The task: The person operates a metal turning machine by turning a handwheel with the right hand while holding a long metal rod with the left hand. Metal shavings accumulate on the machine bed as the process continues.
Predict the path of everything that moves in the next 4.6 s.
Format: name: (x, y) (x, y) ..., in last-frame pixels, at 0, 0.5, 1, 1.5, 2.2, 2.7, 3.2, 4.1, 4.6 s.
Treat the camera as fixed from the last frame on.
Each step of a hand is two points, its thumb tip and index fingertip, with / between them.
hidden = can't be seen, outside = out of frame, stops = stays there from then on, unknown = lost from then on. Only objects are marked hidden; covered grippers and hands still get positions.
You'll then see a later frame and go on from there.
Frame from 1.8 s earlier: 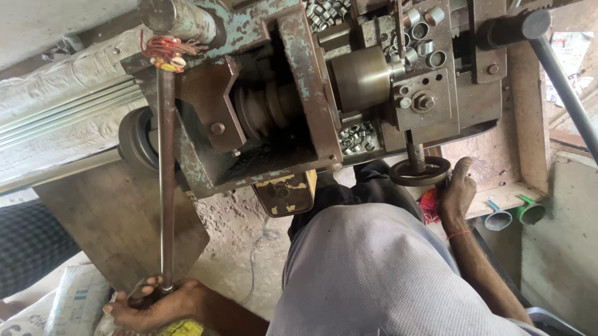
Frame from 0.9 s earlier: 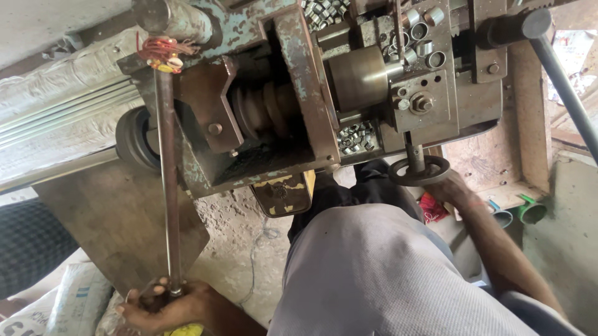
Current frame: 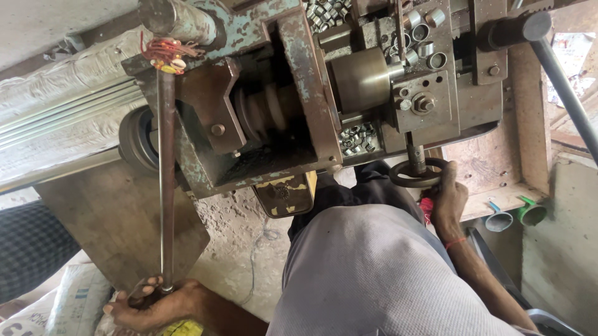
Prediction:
right hand: (456, 168)/(430, 173) (473, 158)/(447, 188) (432, 175)/(430, 182) (410, 175)/(406, 169) (432, 172)/(415, 181) (471, 158)/(444, 183) (429, 173)/(424, 168) (425, 177)/(421, 173) (468, 165)/(439, 171)

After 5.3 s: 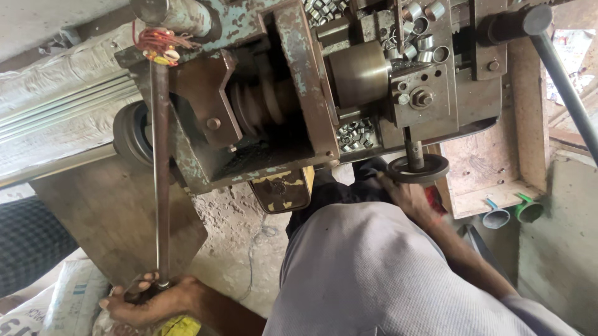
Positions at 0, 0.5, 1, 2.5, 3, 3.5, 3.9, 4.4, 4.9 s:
right hand: (395, 176)/(397, 176) (403, 177)/(407, 173) (428, 179)/(418, 176) (427, 184)/(421, 184) (409, 182)/(390, 178) (403, 178)/(399, 182) (462, 156)/(434, 178) (390, 179)/(394, 180) (408, 186)/(402, 179)

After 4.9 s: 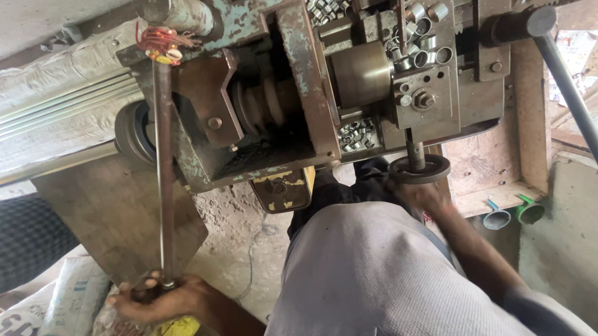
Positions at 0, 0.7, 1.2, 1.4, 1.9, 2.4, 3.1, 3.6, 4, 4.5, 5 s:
left hand: (113, 304)/(126, 285) (106, 305)/(126, 289) (108, 302)/(126, 288) (106, 303)/(126, 288) (109, 300)/(124, 285) (115, 305)/(133, 288) (105, 304)/(124, 288) (105, 303)/(126, 289) (111, 299)/(125, 286) (137, 290)/(121, 295) (106, 302)/(128, 292)
right hand: (409, 185)/(403, 179) (410, 181)/(405, 169) (465, 160)/(437, 172) (470, 156)/(445, 185) (422, 171)/(419, 172) (416, 172)/(411, 165) (417, 173)/(410, 187) (468, 157)/(444, 186) (391, 179)/(393, 181) (407, 176)/(402, 164) (427, 177)/(421, 171)

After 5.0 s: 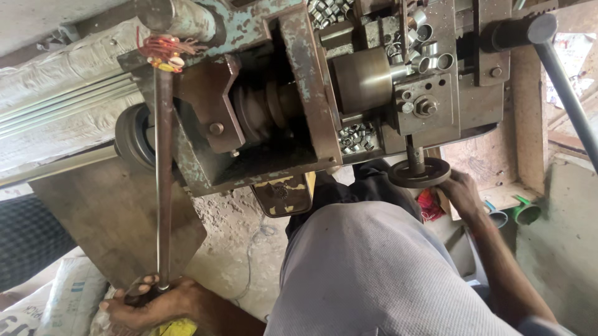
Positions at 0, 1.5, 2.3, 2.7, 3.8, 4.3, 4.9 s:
right hand: (424, 177)/(419, 171) (410, 194)/(399, 192) (399, 185)/(398, 182) (464, 163)/(437, 170) (410, 186)/(402, 177) (423, 180)/(416, 176) (464, 164)/(434, 173)

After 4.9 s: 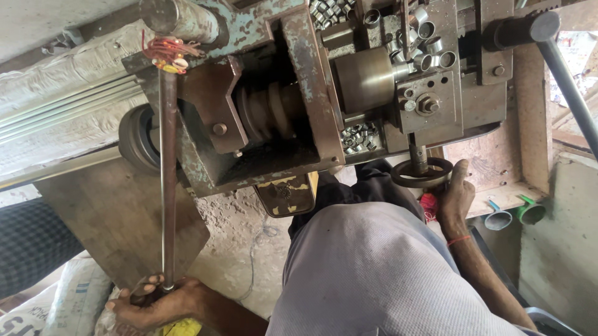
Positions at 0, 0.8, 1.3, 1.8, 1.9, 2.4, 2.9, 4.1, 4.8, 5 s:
right hand: (467, 165)/(436, 174) (432, 178)/(426, 176) (406, 177)/(403, 174) (402, 182)/(400, 183) (413, 175)/(404, 187) (468, 157)/(440, 181) (405, 174)/(406, 170) (409, 184)/(401, 184) (457, 169)/(434, 169) (390, 179)/(388, 173)

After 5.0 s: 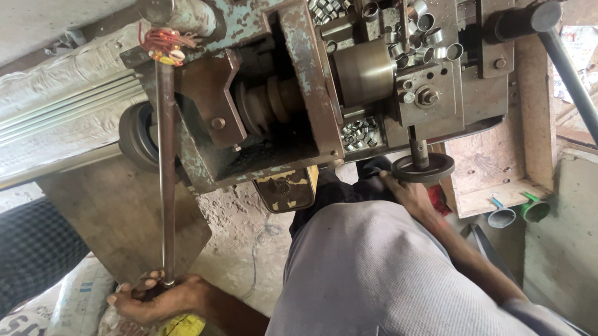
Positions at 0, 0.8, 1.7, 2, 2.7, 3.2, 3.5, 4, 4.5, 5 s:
right hand: (390, 176)/(388, 170) (400, 181)/(395, 180) (467, 157)/(436, 170) (469, 158)/(441, 181) (406, 187)/(398, 177) (421, 179)/(415, 166) (396, 181)/(398, 193) (467, 155)/(439, 177) (391, 183)/(389, 173) (403, 181)/(401, 175)

